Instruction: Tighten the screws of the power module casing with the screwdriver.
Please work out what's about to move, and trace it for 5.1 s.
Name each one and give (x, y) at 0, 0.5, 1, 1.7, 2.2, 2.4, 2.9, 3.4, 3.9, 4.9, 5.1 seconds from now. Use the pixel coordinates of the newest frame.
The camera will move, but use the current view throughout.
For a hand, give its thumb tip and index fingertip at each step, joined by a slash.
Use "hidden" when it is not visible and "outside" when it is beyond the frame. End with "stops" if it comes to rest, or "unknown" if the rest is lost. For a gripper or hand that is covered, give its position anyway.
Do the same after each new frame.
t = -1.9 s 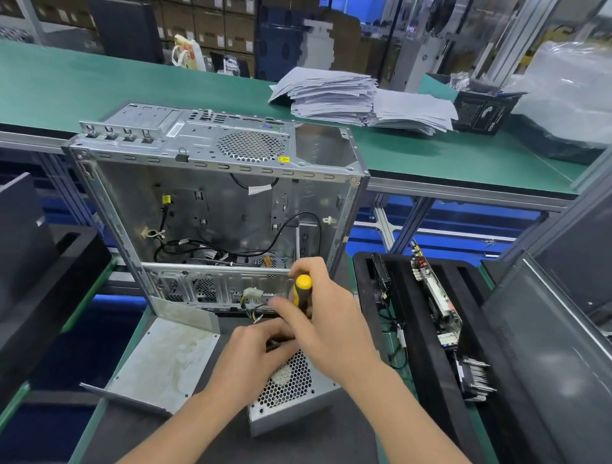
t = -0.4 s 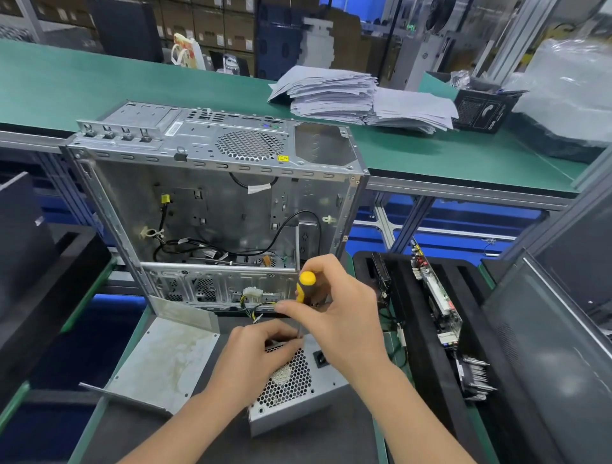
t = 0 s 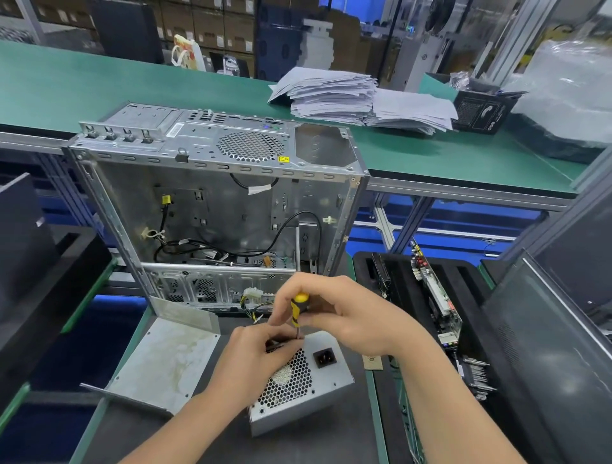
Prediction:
yellow and gray screwdriver: (298, 311) (305, 288) (316, 291) (306, 293) (297, 313) (303, 297) (311, 288) (364, 292) (441, 370) (383, 385) (384, 389)
left hand: (299, 342)/(304, 339) (302, 341)/(298, 338) (294, 353)/(300, 341) (297, 353)/(298, 340) (299, 343)/(298, 344) (299, 343)/(298, 341) (301, 341)/(298, 342) (287, 330)/(296, 329) (412, 374)/(401, 389) (384, 388)/(385, 400) (385, 394)/(382, 400)
right hand: (306, 315)/(280, 307) (284, 295)/(294, 271) (302, 288)/(310, 266) (284, 299)/(292, 276) (301, 316)/(276, 299) (285, 304)/(298, 282) (287, 282)/(312, 278) (360, 274)/(368, 278) (453, 377)/(464, 380) (438, 420)/(423, 418) (427, 416)/(410, 415)

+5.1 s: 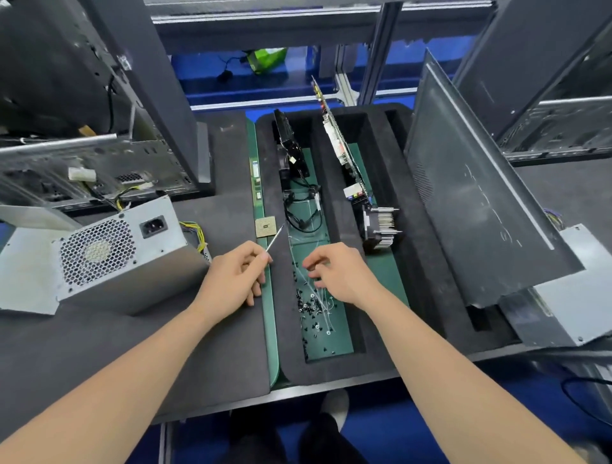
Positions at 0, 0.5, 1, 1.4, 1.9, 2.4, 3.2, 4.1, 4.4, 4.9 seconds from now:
yellow and gray screwdriver: (267, 250) (268, 243) (267, 245) (263, 241) (211, 232) (107, 218) (103, 125) (88, 124) (85, 123) (89, 146)
small black screw: hidden hidden hidden (298, 254) (238, 184) (185, 182) (96, 178) (104, 187) (98, 193) (59, 231)
left hand: (265, 254)/(268, 261) (261, 249)/(268, 261) (261, 250)/(267, 261) (257, 246)/(260, 243) (230, 184)/(246, 196) (115, 168)/(141, 179) (89, 180)/(86, 181) (101, 193)/(93, 194) (92, 198)/(105, 192) (124, 203)/(123, 219)
right hand: (324, 267)/(306, 269) (303, 274)/(303, 265) (313, 264)/(312, 261) (301, 259)/(302, 254) (245, 195)/(241, 184) (129, 232)/(81, 209) (119, 74)/(124, 87) (83, 103)/(83, 69) (73, 98)/(80, 71) (77, 118)/(71, 89)

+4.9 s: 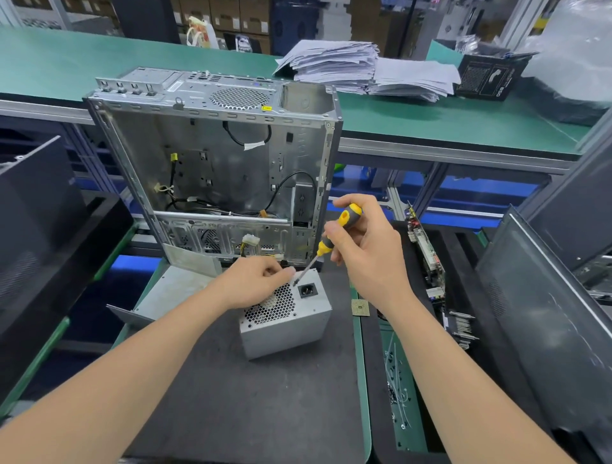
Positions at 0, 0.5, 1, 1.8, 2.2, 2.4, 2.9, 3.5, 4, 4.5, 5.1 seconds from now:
yellow and gray screwdriver: (331, 239) (317, 259) (311, 260) (304, 266) (307, 261) (305, 261) (306, 261) (307, 257) (294, 269) (292, 276) (295, 276)
small black screw: (294, 285) (294, 314) (293, 312) (296, 315) (297, 313) hidden hidden hidden hidden hidden hidden
left hand: (295, 270)/(283, 281) (304, 291)/(274, 294) (302, 289)/(283, 288) (286, 307)/(298, 278) (301, 317)/(294, 311) (302, 313)/(292, 310) (299, 311)/(291, 310) (295, 314)/(291, 309) (296, 314)/(295, 309) (296, 313)/(289, 306) (299, 311)/(292, 301)
right hand: (331, 224)/(336, 209) (310, 252)/(309, 230) (305, 255)/(302, 232) (284, 276)/(289, 258) (284, 262)/(315, 254) (279, 260)/(310, 258) (288, 253)/(306, 250) (290, 258)/(306, 245) (292, 285)/(288, 267) (289, 294)/(284, 276) (280, 289)/(281, 277)

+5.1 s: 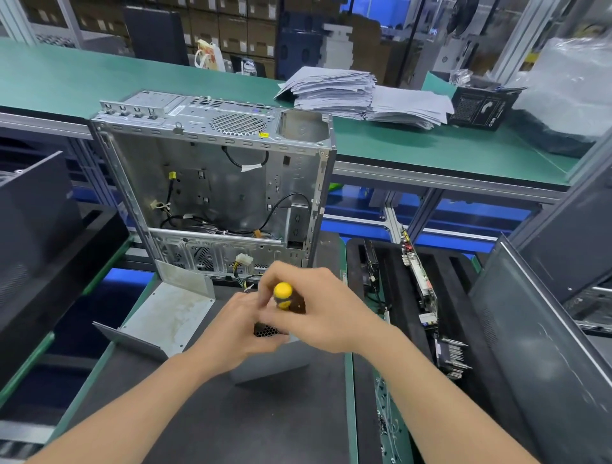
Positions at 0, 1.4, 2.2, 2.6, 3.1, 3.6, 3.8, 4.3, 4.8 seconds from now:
yellow and gray screwdriver: (283, 301) (297, 277) (292, 289) (295, 289) (295, 289) (288, 289) (287, 293) (285, 305) (297, 288)
left hand: (287, 336)/(281, 325) (289, 340)/(284, 338) (287, 343)/(287, 337) (282, 344)/(286, 335) (282, 343)/(284, 337) (285, 337)/(281, 333) (284, 338)/(282, 335) (284, 338)/(275, 334) (284, 337)/(283, 334)
right hand: (268, 315)/(269, 303) (281, 290)/(297, 276) (284, 300)/(286, 289) (287, 298)/(289, 289) (288, 301)/(288, 289) (275, 304)/(280, 287) (283, 312)/(281, 297) (282, 322)/(274, 314) (269, 298)/(292, 296)

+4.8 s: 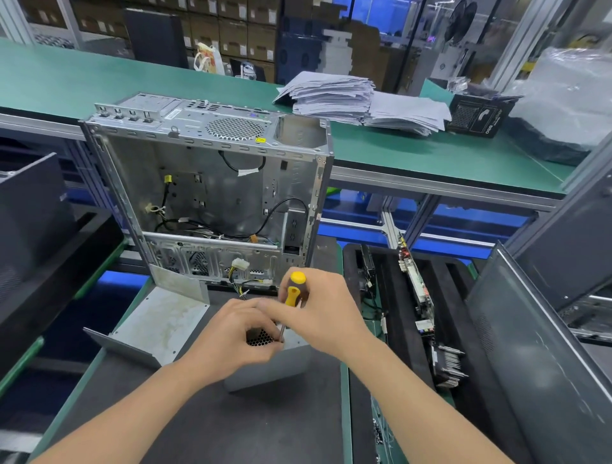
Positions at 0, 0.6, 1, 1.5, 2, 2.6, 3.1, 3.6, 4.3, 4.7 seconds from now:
yellow and gray screwdriver: (293, 296) (293, 294) (281, 297) (269, 308) (277, 294) (291, 294) (280, 300) (283, 298) (283, 297) (291, 296)
left hand: (279, 345)/(278, 342) (277, 345)/(279, 342) (278, 346)/(277, 341) (276, 346)/(265, 342) (277, 347)/(274, 344) (277, 350)/(282, 345) (276, 350)/(280, 346) (277, 349)/(278, 343) (265, 349)/(277, 345) (267, 348)/(278, 346)
right hand: (263, 305)/(287, 304) (265, 301)/(290, 300) (267, 318)/(279, 300) (269, 326)/(269, 317) (260, 319)/(277, 301) (262, 309)/(301, 297) (263, 317)/(287, 299) (270, 320)/(275, 312) (257, 314)/(294, 296) (256, 299)/(284, 297)

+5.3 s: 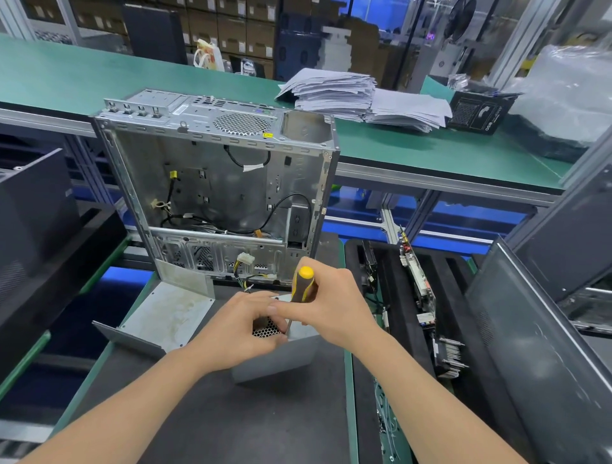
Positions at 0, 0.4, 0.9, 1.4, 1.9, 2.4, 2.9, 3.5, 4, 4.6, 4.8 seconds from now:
yellow and gray screwdriver: (300, 290) (334, 273) (404, 292) (421, 356) (361, 360) (352, 364) stops
left hand: (279, 338)/(282, 335) (286, 328)/(295, 313) (324, 318)/(330, 309) (394, 337)/(398, 344) (375, 335)/(373, 345) (360, 339)/(360, 345) stops
right hand: (268, 307)/(307, 294) (299, 270)/(326, 281) (373, 289)/(391, 297) (414, 358)/(409, 345) (408, 389)/(386, 383) (386, 410)/(371, 387) (385, 402)/(381, 379) (391, 423)/(374, 410) (386, 415)/(374, 404) (390, 410)/(375, 401) (390, 417)/(375, 396)

